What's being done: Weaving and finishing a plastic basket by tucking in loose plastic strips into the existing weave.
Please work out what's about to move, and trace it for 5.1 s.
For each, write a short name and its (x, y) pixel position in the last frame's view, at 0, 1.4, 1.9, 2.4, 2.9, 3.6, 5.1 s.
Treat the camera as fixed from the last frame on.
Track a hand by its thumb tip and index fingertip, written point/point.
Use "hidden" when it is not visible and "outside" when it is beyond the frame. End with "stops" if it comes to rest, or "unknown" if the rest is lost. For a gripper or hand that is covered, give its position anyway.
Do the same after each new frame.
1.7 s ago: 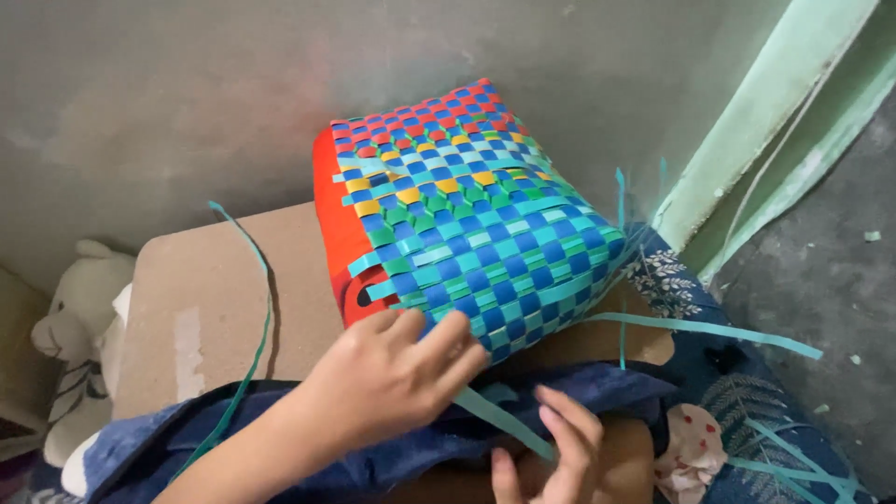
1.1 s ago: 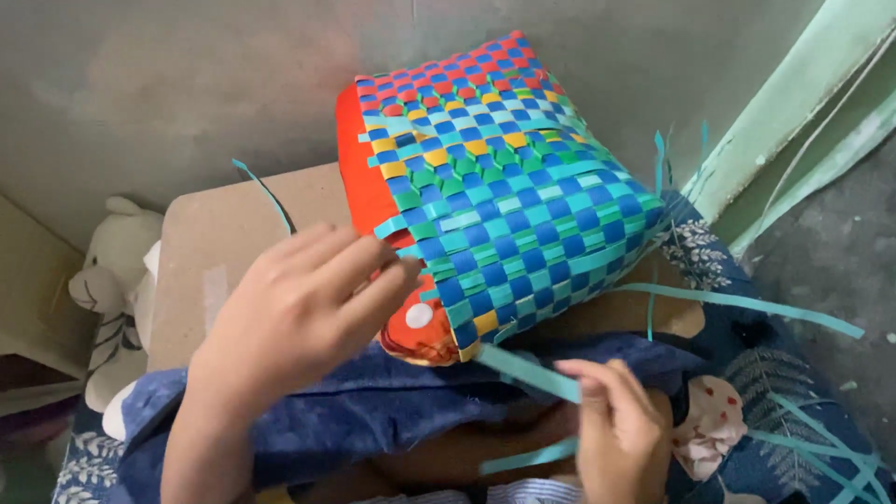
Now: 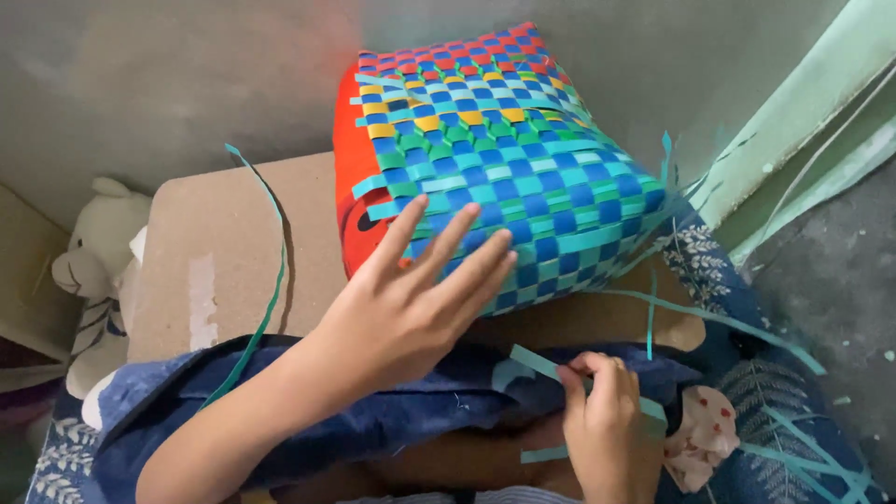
multicolored woven plastic basket with orange cushion stuffing: (493, 175) (456, 114) (440, 67) (436, 86) (441, 113) (403, 115) (408, 119)
light teal plastic strip: (616, 392) hidden hidden hidden hidden (823, 344) (830, 264)
left hand: (464, 298)/(506, 246) (414, 185)/(323, 119) (374, 188)/(223, 161) (392, 217)/(258, 135) (351, 230)/(305, 202) (313, 211)/(266, 196) (363, 228)/(275, 199)
right hand: (569, 377)/(579, 373) (624, 236)/(634, 222) (653, 165)/(669, 134) (632, 182)/(709, 144) (692, 190)/(701, 165) (652, 213)/(658, 219) (659, 173)/(670, 178)

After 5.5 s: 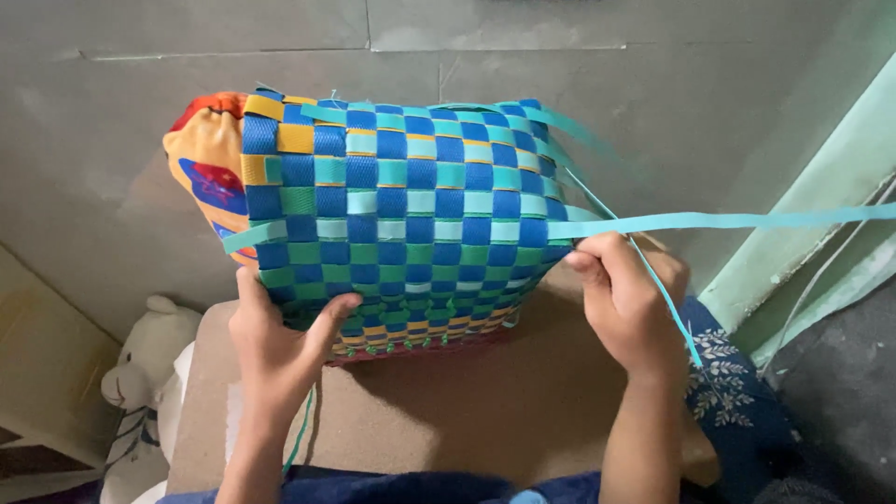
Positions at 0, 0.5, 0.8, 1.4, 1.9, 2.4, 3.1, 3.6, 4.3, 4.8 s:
light teal plastic strip: (722, 328) (746, 344) (595, 262) (603, 248) (593, 259) (672, 287) (690, 396) (694, 297) (709, 335) (717, 295)
left hand: (354, 301)/(292, 277) (354, 302)/(291, 286) (355, 304)/(293, 282) (356, 298)/(293, 281) (357, 300)/(292, 278) (354, 298)/(291, 281) (354, 304)/(290, 288) (356, 302)/(293, 284) (366, 310)/(299, 291) (368, 318)/(314, 285)
right hand: (570, 254)/(583, 255) (581, 261)/(585, 264) (584, 313)/(610, 248) (627, 281)/(625, 244) (610, 255)/(609, 255) (547, 411)/(567, 352) (544, 262)/(535, 266) (490, 294)/(497, 298) (538, 269)/(552, 286) (542, 244)/(555, 251)

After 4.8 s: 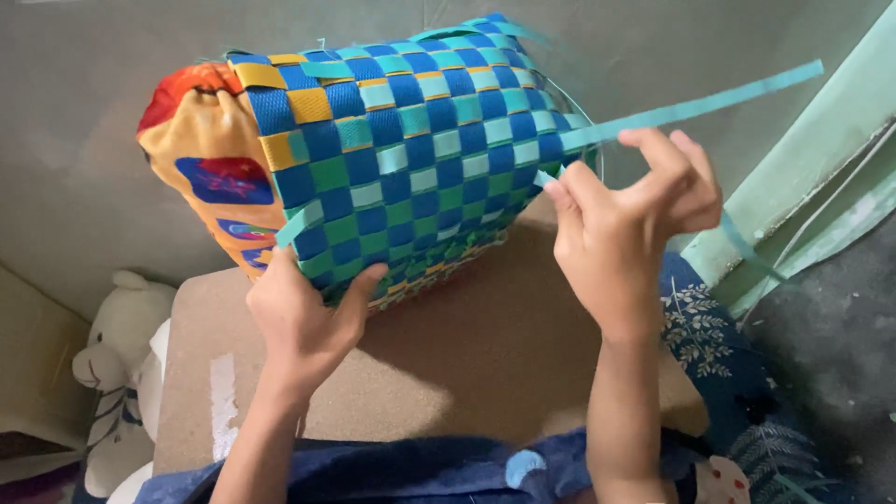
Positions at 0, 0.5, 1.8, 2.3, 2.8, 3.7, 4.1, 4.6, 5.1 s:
multicolored woven plastic basket with orange cushion stuffing: (371, 161) (373, 164) (375, 210) (365, 217) (348, 229) (329, 232) (336, 232) (347, 241) (350, 240)
light teal plastic strip: (728, 227) (691, 150) (727, 213) (720, 192) (682, 184) (670, 153) (636, 130) (614, 206) (585, 229)
left hand: (374, 268)/(317, 234) (390, 278)/(326, 252) (316, 287)/(272, 288) (321, 291)/(279, 295) (308, 279)/(276, 288) (301, 272)/(272, 295) (304, 272)/(277, 294) (304, 277)/(279, 298) (299, 280)/(280, 304)
right hand: (553, 185)/(568, 190) (519, 155)/(534, 186) (562, 216)/(577, 228) (564, 187)/(573, 198) (537, 147)/(545, 155) (511, 124)/(512, 132) (513, 141)/(520, 79) (528, 144)/(500, 73) (499, 147)/(493, 91)

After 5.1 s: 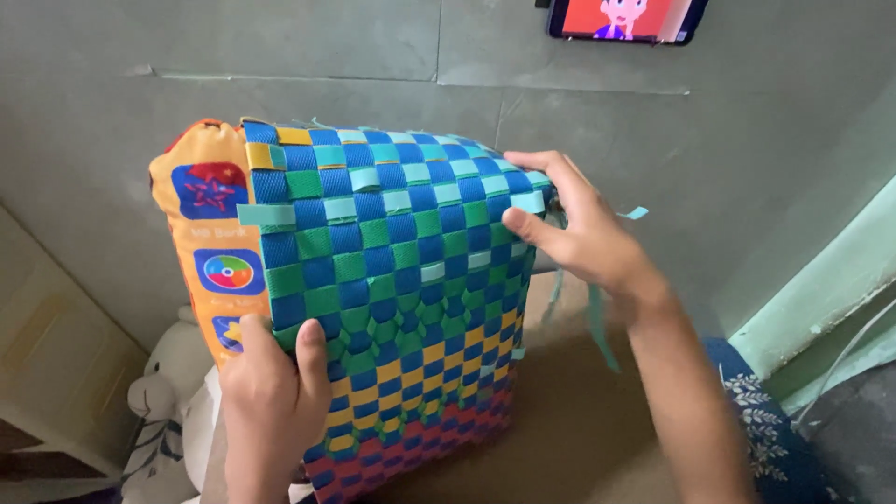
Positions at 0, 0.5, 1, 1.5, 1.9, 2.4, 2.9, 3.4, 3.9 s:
multicolored woven plastic basket with orange cushion stuffing: (360, 294) (356, 297) (356, 294) (346, 287) (329, 271) stops
light teal plastic strip: (595, 301) (599, 286) (712, 294) (559, 266) (446, 245) (629, 208) (637, 225) (621, 199) (623, 195)
right hand: (508, 216)/(508, 165) (533, 209)/(510, 167) (519, 211)/(529, 162) (506, 245)/(482, 206) (451, 238)/(454, 234) (467, 229)/(490, 240) (490, 222)/(504, 243) (473, 208)/(496, 227) (460, 183)/(475, 154)

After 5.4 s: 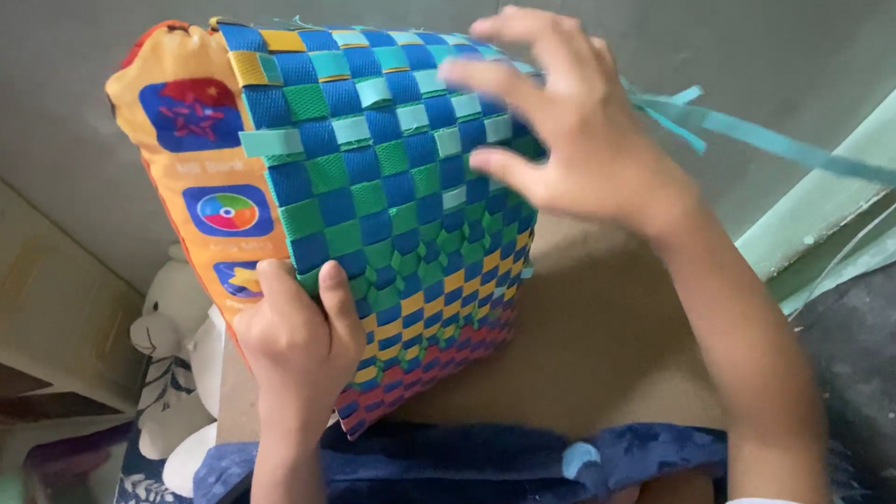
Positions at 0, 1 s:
multicolored woven plastic basket with orange cushion stuffing: (343, 213) (350, 193)
light teal plastic strip: (742, 132) (645, 96)
right hand: (484, 152)/(458, 69) (414, 174)/(428, 191)

